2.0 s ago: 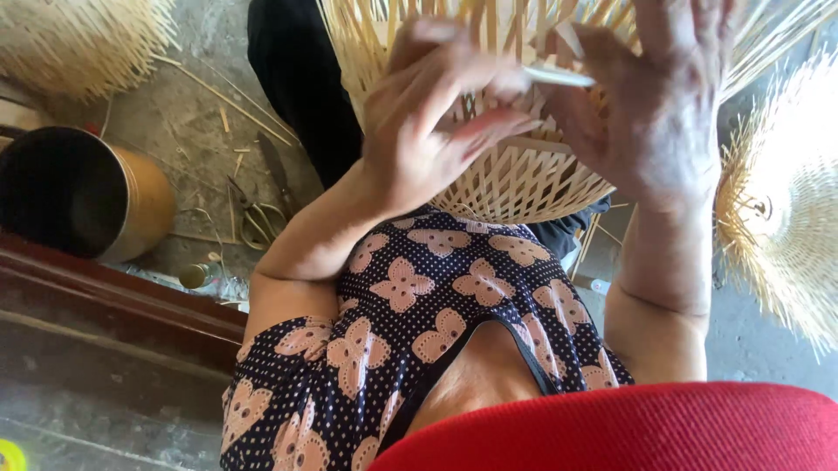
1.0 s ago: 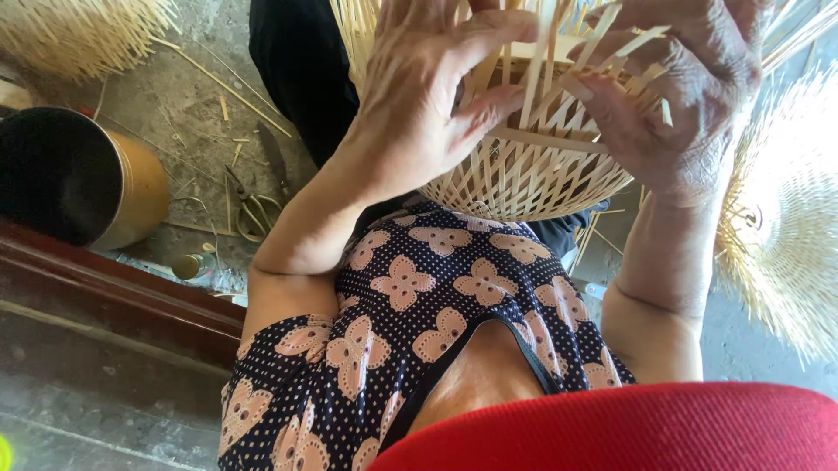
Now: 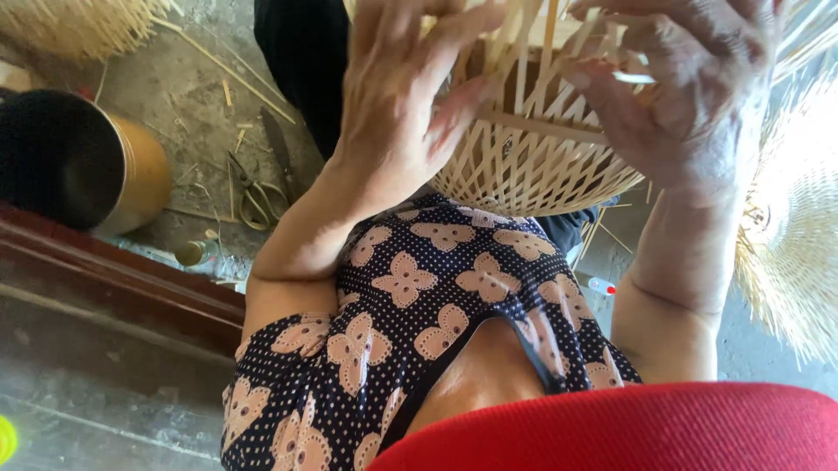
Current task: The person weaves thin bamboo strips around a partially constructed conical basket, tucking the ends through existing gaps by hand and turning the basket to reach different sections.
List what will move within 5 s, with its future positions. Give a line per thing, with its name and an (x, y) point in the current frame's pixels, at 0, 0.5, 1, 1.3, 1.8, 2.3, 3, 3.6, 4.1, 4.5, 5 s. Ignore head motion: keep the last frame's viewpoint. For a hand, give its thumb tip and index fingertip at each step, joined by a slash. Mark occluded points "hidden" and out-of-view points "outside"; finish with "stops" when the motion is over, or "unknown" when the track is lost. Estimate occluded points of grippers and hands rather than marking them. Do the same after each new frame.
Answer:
partly woven bamboo basket: (547, 85) (550, 83) (552, 86) (552, 87) (556, 89) (564, 83) (553, 90) (590, 74) (573, 82) (564, 80) (565, 77)
left hand: (491, 70)/(490, 18) (530, 110)/(506, 99) (525, 81)/(513, 62) (516, 94)/(506, 85) (513, 133)/(507, 114) (359, 11)/outside (356, 70)/(345, 5) (503, 102)/(507, 55) (580, 133)/(550, 135) (581, 134)/(568, 137) (575, 125)/(572, 130)
right hand: (598, 76)/(607, 34) (583, 74)/(620, 26) (568, 71)/(600, 8) (592, 70)/(641, 0) (545, 78)/outside unknown

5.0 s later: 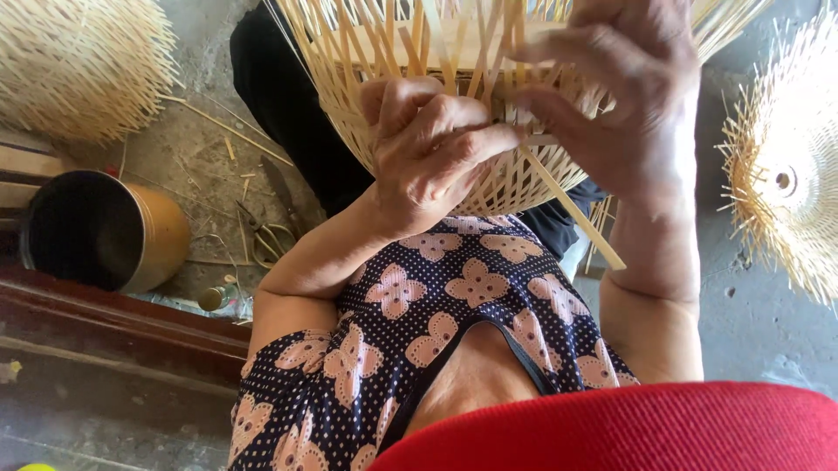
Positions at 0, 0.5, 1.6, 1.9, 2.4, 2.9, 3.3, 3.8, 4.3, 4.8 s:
left hand: (522, 130)/(516, 135) (516, 118)/(492, 108) (493, 103)/(486, 105) (500, 109)/(491, 86) (489, 100)/(473, 82) (493, 111)/(484, 105) (513, 103)/(502, 100) (479, 89)/(459, 54) (479, 99)/(462, 100) (495, 98)/(475, 89)
right hand: (510, 100)/(537, 61) (542, 124)/(562, 97) (533, 71)/(552, 51) (537, 85)/(562, 78) (555, 95)/(555, 53) (548, 76)/(553, 51) (536, 71)/(538, 27) (536, 75)/(541, 59) (550, 70)/(553, 74) (529, 76)/(541, 59)

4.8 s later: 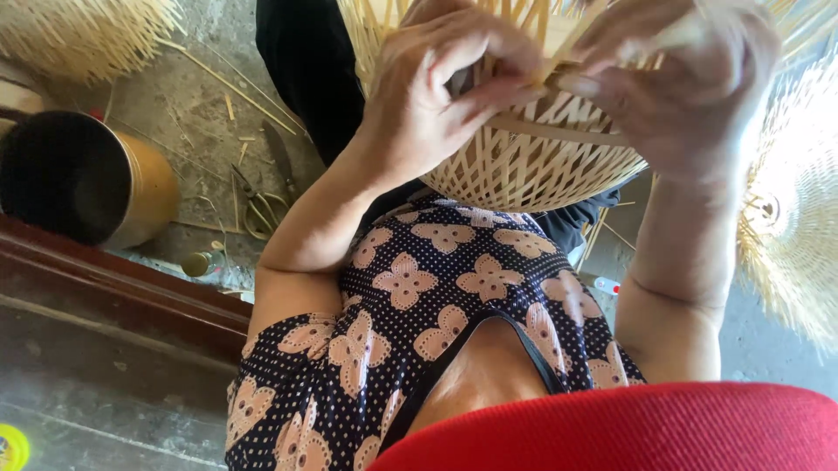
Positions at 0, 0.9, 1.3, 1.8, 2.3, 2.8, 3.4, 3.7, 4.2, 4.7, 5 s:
left hand: (538, 82)/(521, 69) (517, 80)/(506, 61) (524, 80)/(512, 54) (489, 72)/(474, 37) (492, 97)/(448, 15) (487, 103)/outside (507, 91)/(487, 79) (517, 103)/(508, 106) (526, 85)/(507, 63) (485, 82)/(478, 24) (501, 87)/(487, 74)
right hand: (579, 62)/(597, 44) (576, 45)/(595, 31) (564, 64)/(600, 21) (590, 56)/(606, 38) (600, 60)/(611, 38) (596, 61)/(601, 45) (580, 71)/(598, 56) (554, 68)/(583, 38) (541, 80)/(561, 66) (572, 60)/(584, 47) (561, 66)/(575, 52)

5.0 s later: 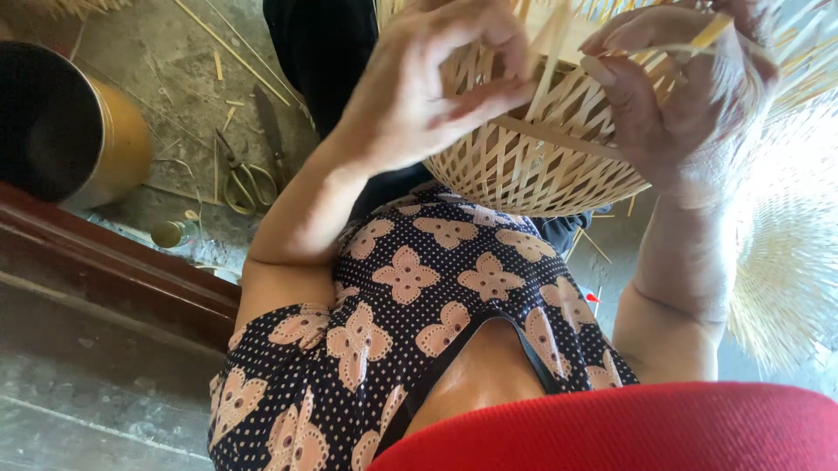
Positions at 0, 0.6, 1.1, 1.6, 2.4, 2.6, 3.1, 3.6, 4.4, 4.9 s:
partly woven bamboo basket: (571, 84) (577, 83) (568, 82) (565, 83) (559, 94) (574, 86) (555, 95) (599, 82) (580, 83) (587, 82)
left hand: (531, 88)/(522, 73) (549, 90)/(536, 74) (519, 100)/(501, 95) (510, 104)/(495, 95) (341, 10)/outside outside (386, 33)/outside (446, 19)/outside (571, 96)/(578, 77) (567, 84)/(599, 33)
right hand: (597, 74)/(614, 61) (581, 81)/(603, 65) (591, 68)/(597, 48) (594, 67)/(605, 47) (706, 111)/(792, 58) (740, 125)/(780, 112) (697, 112)/(712, 102) (744, 136)/(804, 110) (586, 102)/(618, 72) (627, 108)/(667, 74)

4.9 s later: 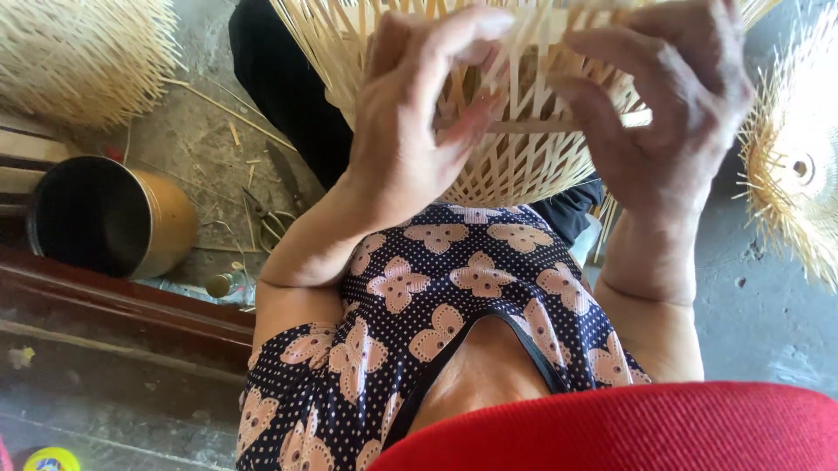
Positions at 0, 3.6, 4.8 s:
left hand: (499, 83)/(489, 39) (534, 106)/(535, 95) (523, 103)/(517, 92)
right hand: (564, 92)/(587, 52) (537, 77)/(552, 15) (556, 85)/outside

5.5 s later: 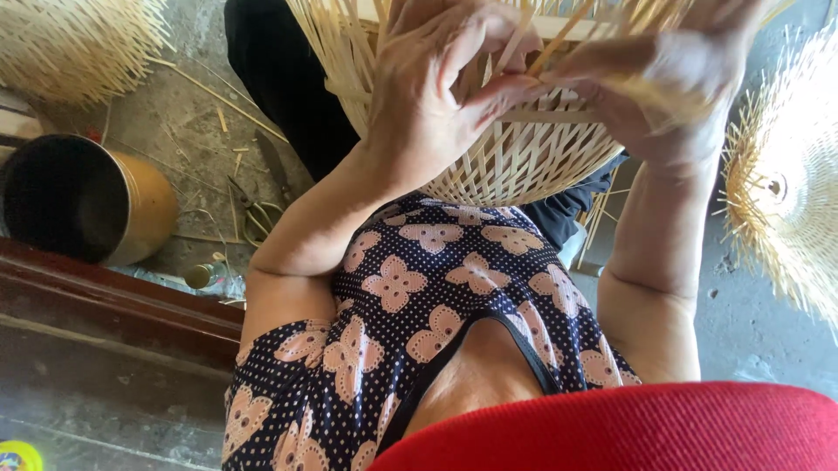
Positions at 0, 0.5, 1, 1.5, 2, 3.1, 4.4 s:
partly woven bamboo basket: (517, 81) (515, 83) (506, 77) (501, 78) (502, 78) stops
left hand: (532, 80)/(509, 25) (531, 83)/(526, 40) (454, 54)/outside (455, 70)/(433, 32) (469, 71)/(445, 34) (494, 90)/(488, 72) (491, 92)/(480, 90)
right hand: (560, 78)/(588, 43) (555, 61)/(562, 6) (568, 59)/(565, 12) (567, 59)/(567, 21) (563, 60)/(560, 26) (536, 70)/(532, 35) (498, 67)/(489, 14)

